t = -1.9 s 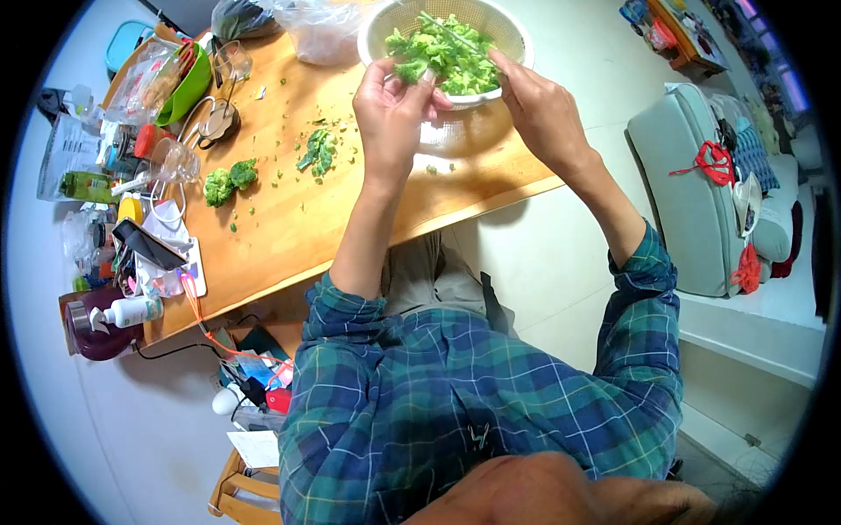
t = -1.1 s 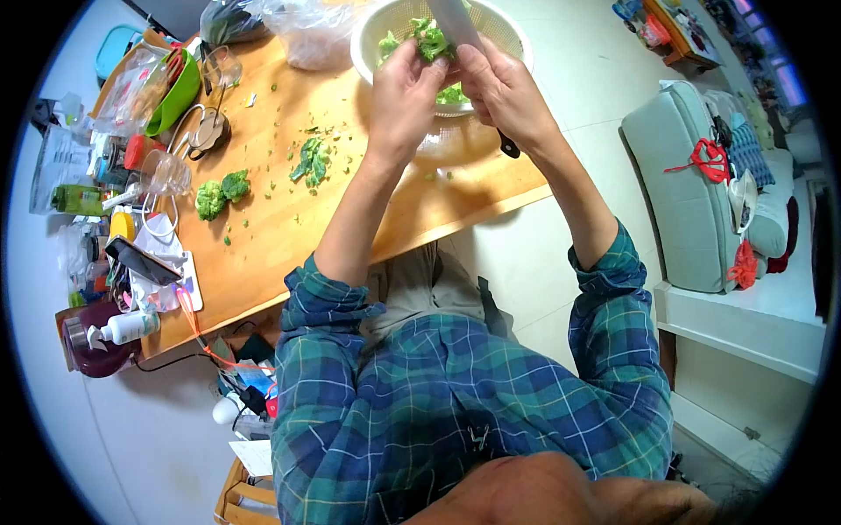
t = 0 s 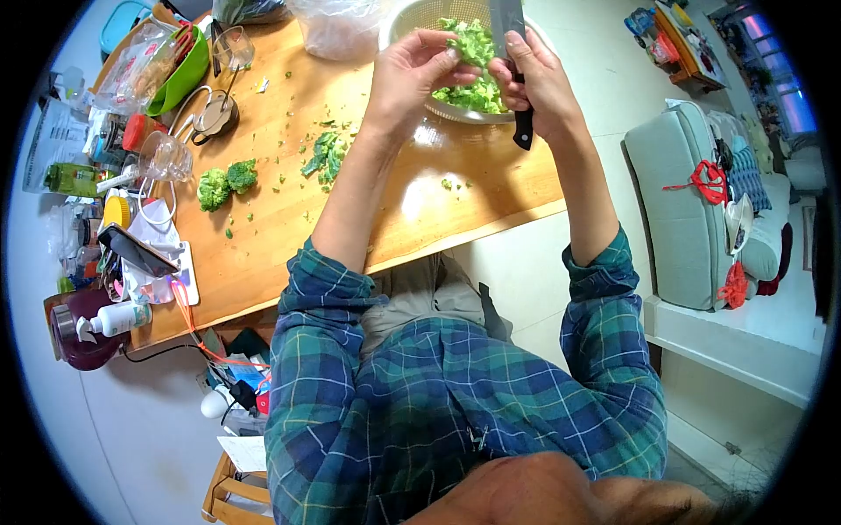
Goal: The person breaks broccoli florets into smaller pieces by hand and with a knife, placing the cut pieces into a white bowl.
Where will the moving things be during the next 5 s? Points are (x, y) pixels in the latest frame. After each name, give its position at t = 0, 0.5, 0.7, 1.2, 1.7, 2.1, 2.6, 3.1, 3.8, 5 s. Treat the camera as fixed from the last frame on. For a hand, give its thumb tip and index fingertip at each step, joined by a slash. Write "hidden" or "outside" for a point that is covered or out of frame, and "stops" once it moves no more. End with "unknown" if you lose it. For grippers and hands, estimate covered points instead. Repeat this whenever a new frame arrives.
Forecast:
black-handled kitchen knife: (510, 45) (487, 53) (485, 53) (480, 55) (482, 51) (493, 50) (530, 45) (519, 100) (387, 127) (396, 137)
light green broccoli floret: (468, 45) (454, 39) (455, 40) (451, 40) (455, 43) (454, 41) hidden hidden hidden hidden
dark green broccoli floret: (242, 175) (242, 175) (242, 175) (242, 175) (242, 175) (242, 175) (242, 175) (242, 175) (247, 178) (295, 72)
left hand: (456, 51)/(458, 42) (456, 52)/(443, 40) (455, 54)/(447, 34) (454, 53)/(442, 41) (456, 54)/(447, 48) (448, 48)/(442, 40) (582, 227)/(590, 210) (560, 393)/(554, 388) (245, 192)/(237, 160) (288, 88)/(279, 65)
right hand: (508, 37)/(494, 37) (487, 50)/(465, 54) (484, 51)/(465, 51) (474, 54)/(465, 58) (474, 44)/(473, 53) (486, 43)/(480, 49) (527, 49)/(519, 40) (528, 118)/(519, 119) (412, 165)/(402, 138) (382, 166)/(384, 70)

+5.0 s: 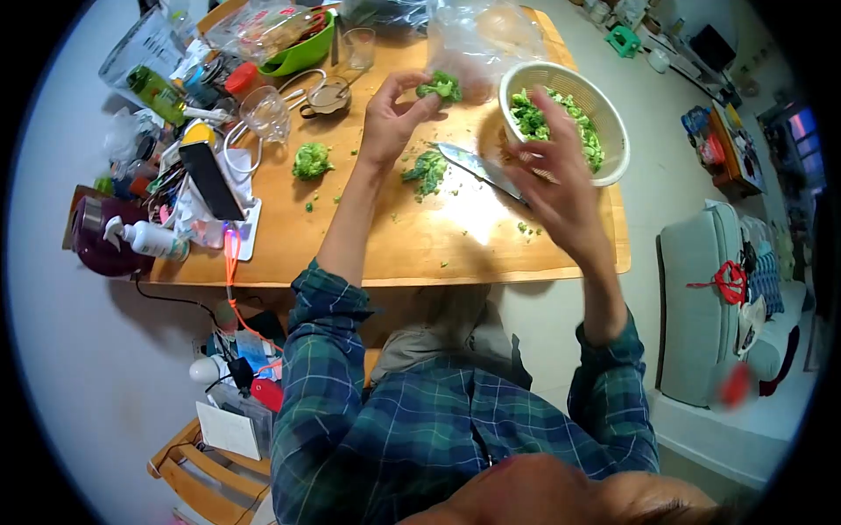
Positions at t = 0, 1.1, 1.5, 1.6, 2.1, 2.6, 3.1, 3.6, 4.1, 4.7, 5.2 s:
dark green broccoli floret: (440, 88) (457, 118) (456, 120) (458, 117) (460, 123) (456, 119) (442, 105) (432, 106) (439, 112) (449, 120) (453, 114)
left hand: (438, 98)/(434, 76) (446, 108)/(445, 114) (457, 125)/(451, 116) (453, 119)/(443, 112) (454, 121)/(453, 125) (442, 113)/(446, 120) (427, 106)/(430, 110) (411, 111)/(411, 116) (409, 110)/(407, 117) (429, 117)/(439, 118) (443, 117)/(441, 115)
right hand: (517, 182)/(545, 114) (458, 135)/(455, 97) (465, 118)/(453, 107) (463, 120)/(456, 109) (451, 136)/(458, 113) (454, 130)/(459, 101) (471, 211)/(465, 199) outside outside (460, 138)/(458, 100) (449, 125)/(463, 104)

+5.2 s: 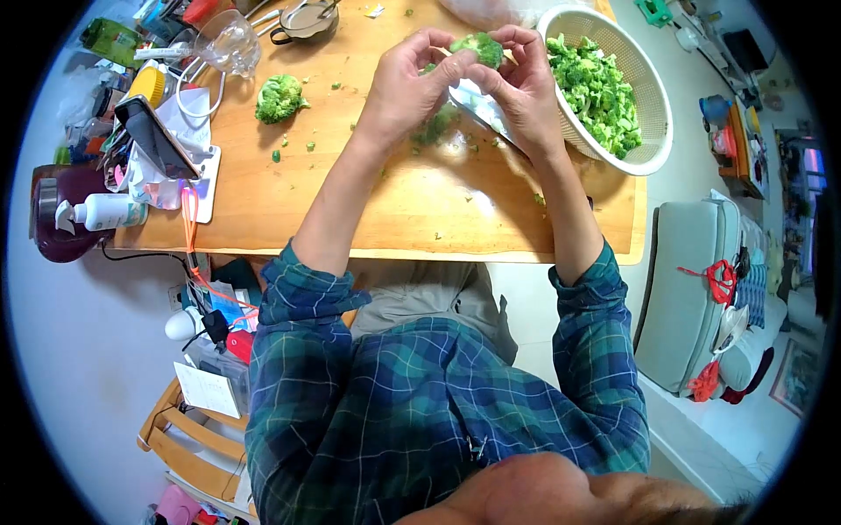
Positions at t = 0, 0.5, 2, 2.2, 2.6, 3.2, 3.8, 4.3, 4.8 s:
black-handled kitchen knife: (505, 131) (505, 131) (519, 134) (522, 135) (566, 96) (484, 53) (479, 54) (495, 43) (616, 49)
dark green broccoli floret: (477, 51) (475, 58) (446, 39) (455, 23) (438, 14) (449, 31) (461, 37) (463, 43) (462, 33)
left hand: (464, 53)/(459, 50) (464, 77)/(455, 68) (437, 49)/(432, 32) (435, 32)/(437, 9) (430, 30)/outside (447, 48)/(439, 16) (449, 58)/(444, 27) (450, 57)/(448, 29) (446, 43)/(447, 10)
right hand: (472, 66)/(494, 40) (472, 69)/(479, 50) (536, 167)/(548, 141) (559, 192)/(567, 172) (565, 148)/(561, 117) (483, 68)/(483, 28) (478, 66)/(488, 39) (503, 61)/(499, 44) (622, 55)/(600, 79)

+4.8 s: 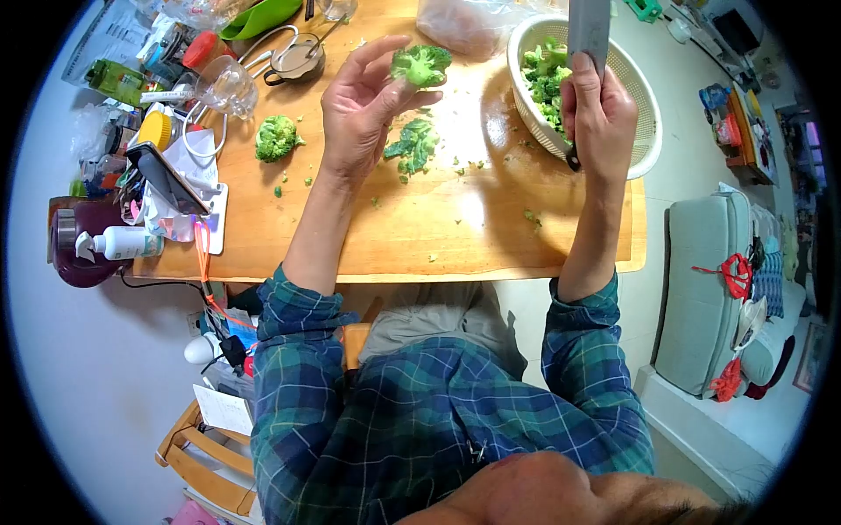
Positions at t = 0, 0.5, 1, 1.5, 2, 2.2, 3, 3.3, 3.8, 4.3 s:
black-handled kitchen knife: (586, 52) (494, 82) (472, 83) (465, 82) (515, 71) (541, 68) (465, 90) (462, 90) (467, 81) (627, 77)
dark green broccoli floret: (420, 66) (424, 65) (433, 69) (442, 80) (430, 78) (414, 66) (431, 78) (430, 81) (441, 85) (437, 88)
left hand: (405, 79)/(405, 46) (425, 83)/(411, 56) (436, 91)/(416, 69) (442, 104)/(428, 82) (412, 84)/(414, 65) (397, 78)/(399, 55) (432, 90)/(421, 71) (433, 95)/(420, 77) (433, 98)/(425, 77) (435, 93)/(436, 72)
right hand: (580, 59)/(564, 88) (487, 101)/(480, 80) (463, 104)/(456, 79) (455, 103)/(460, 67) (515, 75)/(479, 74) (545, 73)/(512, 66) (459, 105)/(454, 70) (456, 107)/(452, 68) (458, 95)/(461, 69) (622, 79)/(605, 75)

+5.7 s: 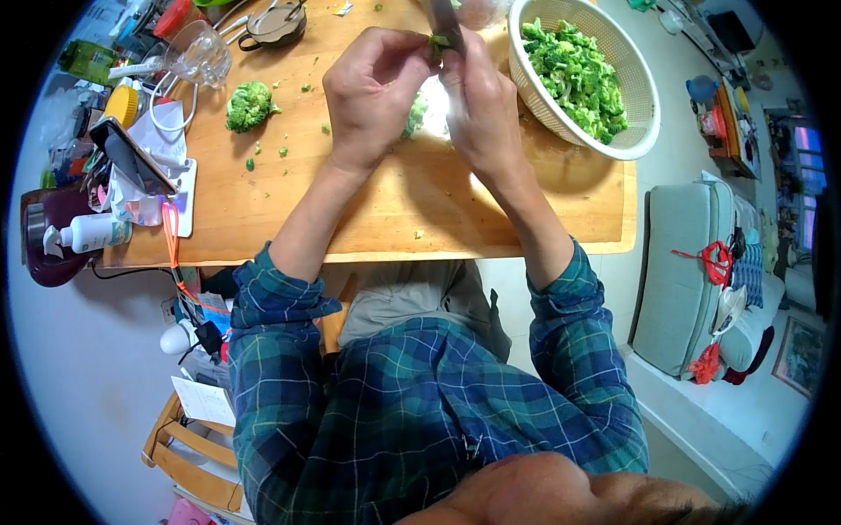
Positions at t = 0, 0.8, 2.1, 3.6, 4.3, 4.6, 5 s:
black-handled kitchen knife: (453, 37) (652, 61) (484, 52) (467, 58) (461, 80) stops
large round broccoli floret: (250, 106) (250, 106) (397, 44) (384, 44) (400, 24) (408, 34) (391, 45)
left hand: (424, 55)/(421, 43) (588, 9)/outside (396, 69)/(388, 17) (376, 48)/(361, 34) (371, 37)/(381, 32) (382, 47)/(388, 41) (366, 41)/(369, 41)
right hand: (445, 56)/(451, 35) (651, 64)/(636, 64) (484, 59)/(470, 72) (460, 72)/(462, 55) (710, 337)/(698, 338) (682, 508)/outside (543, 192)/(526, 233)

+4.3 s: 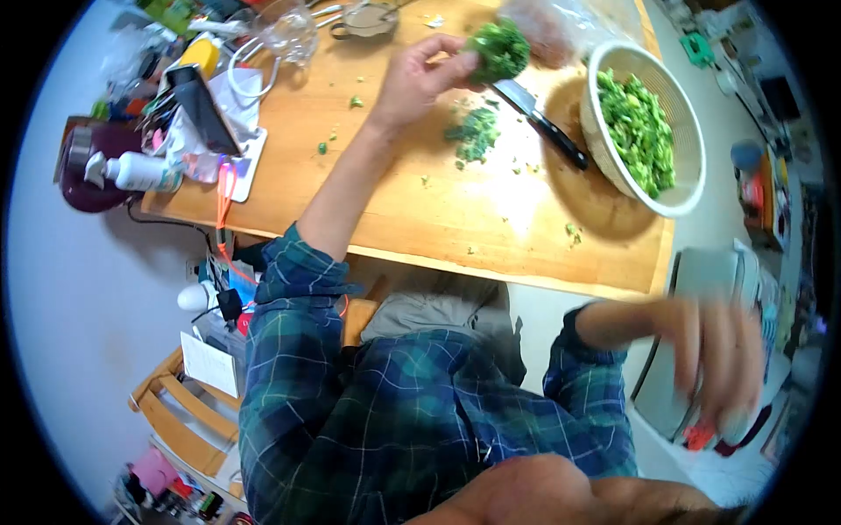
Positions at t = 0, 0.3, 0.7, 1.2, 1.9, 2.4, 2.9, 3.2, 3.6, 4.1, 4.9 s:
large round broccoli floret: (497, 52) (504, 67) (489, 80) (524, 90) (520, 95) (552, 89) (562, 90) (567, 91) (554, 82) (539, 113) (555, 108)
left hand: (471, 59)/(478, 56) (480, 70)/(484, 66) (464, 61)/(465, 61) (496, 89)/(496, 80) (509, 104)/(504, 110) (498, 89)/(506, 96) (630, 61)/(627, 35) (564, 58)/(536, 32) (528, 94)/(520, 74) (511, 114)/(505, 112) (594, 31)/(583, 15)
right hand: (717, 381)/(706, 379) outside (598, 232)/(578, 265) (518, 94)/(520, 53) (513, 115)/(529, 61) (537, 97)/(545, 61) (573, 76)/(532, 60) (591, 78)/(554, 50) (571, 83)/(557, 50) (540, 89)/(523, 89) (568, 78)/(537, 77)

